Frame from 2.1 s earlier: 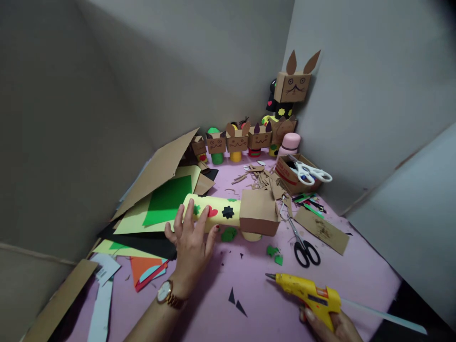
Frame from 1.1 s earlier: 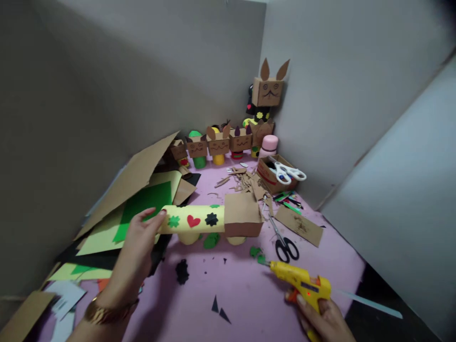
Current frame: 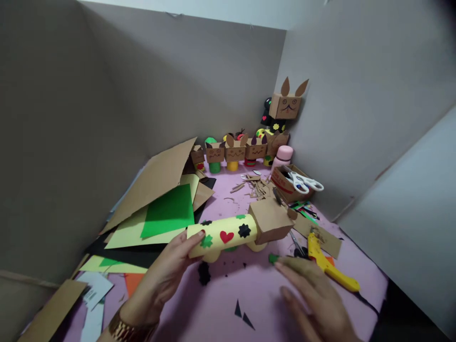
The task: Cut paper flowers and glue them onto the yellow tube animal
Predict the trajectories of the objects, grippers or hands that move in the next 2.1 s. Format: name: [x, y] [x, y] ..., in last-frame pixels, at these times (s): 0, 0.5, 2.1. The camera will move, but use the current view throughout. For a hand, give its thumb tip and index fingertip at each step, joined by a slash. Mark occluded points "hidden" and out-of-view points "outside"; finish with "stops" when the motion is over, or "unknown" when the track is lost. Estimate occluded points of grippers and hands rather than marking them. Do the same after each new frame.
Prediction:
left hand: [210, 233]/[208, 234] [209, 250]/[212, 244] [203, 248]/[209, 243]
right hand: [290, 289]/[278, 266] [227, 284]/[229, 249] [261, 292]/[249, 273]

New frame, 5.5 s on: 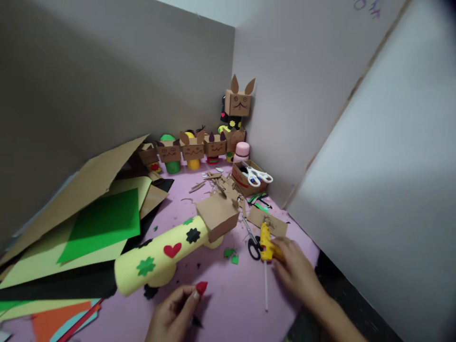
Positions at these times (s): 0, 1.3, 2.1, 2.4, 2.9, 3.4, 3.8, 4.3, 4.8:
yellow hot glue gun: [266, 245] [266, 275] [245, 305] [245, 304] [244, 306] [246, 303] [245, 305] [252, 297] [275, 230]
small red paper heart: [202, 287] [211, 294] [212, 293] [212, 294] [212, 293] [212, 294] stops
left hand: [200, 290]/[200, 301] [208, 298]/[209, 291] [206, 298]/[212, 293] [206, 299]/[212, 294] stops
right hand: [276, 263]/[266, 247] [263, 289]/[258, 283] [242, 323]/[234, 303] [242, 322]/[234, 303] [242, 324]/[233, 300] [243, 322]/[234, 296] [242, 323]/[235, 297] [247, 316]/[239, 299] [286, 237]/[281, 222]

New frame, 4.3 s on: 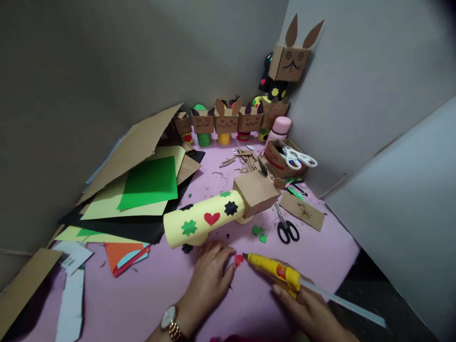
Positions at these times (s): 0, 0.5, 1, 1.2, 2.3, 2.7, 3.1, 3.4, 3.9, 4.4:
yellow hot glue gun: [280, 273] [308, 215] [302, 221] [304, 226] stops
small red paper heart: [239, 259] [236, 260] [237, 259] [238, 258] [238, 260] [224, 263] [199, 187] [203, 192] [205, 198] [206, 199]
left hand: [232, 264]/[237, 257] [232, 261]/[235, 258] [231, 262]/[236, 260] [232, 262]/[236, 260] [235, 261]/[239, 260] [215, 262]/[223, 262] [193, 187]/[197, 191] [197, 190]/[201, 196] [203, 194]/[206, 201] [203, 198]/[207, 204]
right hand: [274, 287]/[265, 270] [321, 225]/[317, 208] [316, 236]/[309, 215] [278, 251]/[270, 248] [245, 255]/[241, 260] [240, 251]/[238, 254] [220, 236]/[219, 243] [219, 235]/[212, 236] [219, 231]/[213, 236] [219, 229]/[213, 236]

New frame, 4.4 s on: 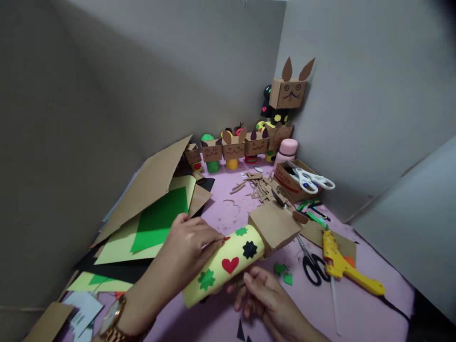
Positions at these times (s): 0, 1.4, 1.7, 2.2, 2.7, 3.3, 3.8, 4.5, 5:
left hand: [223, 238]/[227, 244] [223, 263]/[230, 239] [229, 271]/[236, 248] [217, 259]/[232, 246] [227, 261]/[227, 241] [243, 267]/[249, 237] [206, 260]/[209, 225] [233, 281]/[235, 247] [176, 304]/[157, 267]
right hand: [242, 275]/[235, 282] [241, 275]/[234, 280] [241, 278]/[234, 281] [241, 281]/[234, 281] [241, 283]/[230, 275] [244, 289]/[243, 287] [240, 287]/[231, 278] [239, 296]/[228, 278] [250, 305]/[238, 291]

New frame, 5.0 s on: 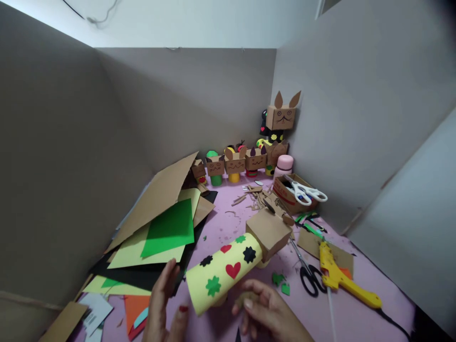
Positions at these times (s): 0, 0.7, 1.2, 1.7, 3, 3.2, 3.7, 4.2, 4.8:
yellow tube animal with cardboard head: [244, 255] [244, 256] [241, 235] [237, 229] stops
yellow hot glue gun: [334, 273] [334, 273] [334, 273] [334, 273] [334, 273] [336, 273] [336, 271] [362, 272] outside
small red paper heart: [226, 249] [226, 249] [224, 226] [222, 221] stops
small black paper flower: hidden hidden [204, 302] [204, 302] [205, 300] [205, 299] [233, 319] [264, 323] [264, 323]
left hand: [182, 299]/[168, 264] [201, 322]/[181, 292] [206, 319]/[192, 290] [206, 318]/[196, 290] [204, 308]/[207, 297] [204, 306]/[205, 308] [229, 321]/[231, 322] [257, 319]/[264, 320] [259, 329]/[268, 317]
right hand: [246, 303]/[236, 294] [281, 249]/[275, 199] [273, 237]/[270, 203] [265, 234]/[265, 203] [340, 319]/[322, 286] [350, 292]/[343, 272] [349, 289]/[341, 269] [361, 287]/[359, 272] outside

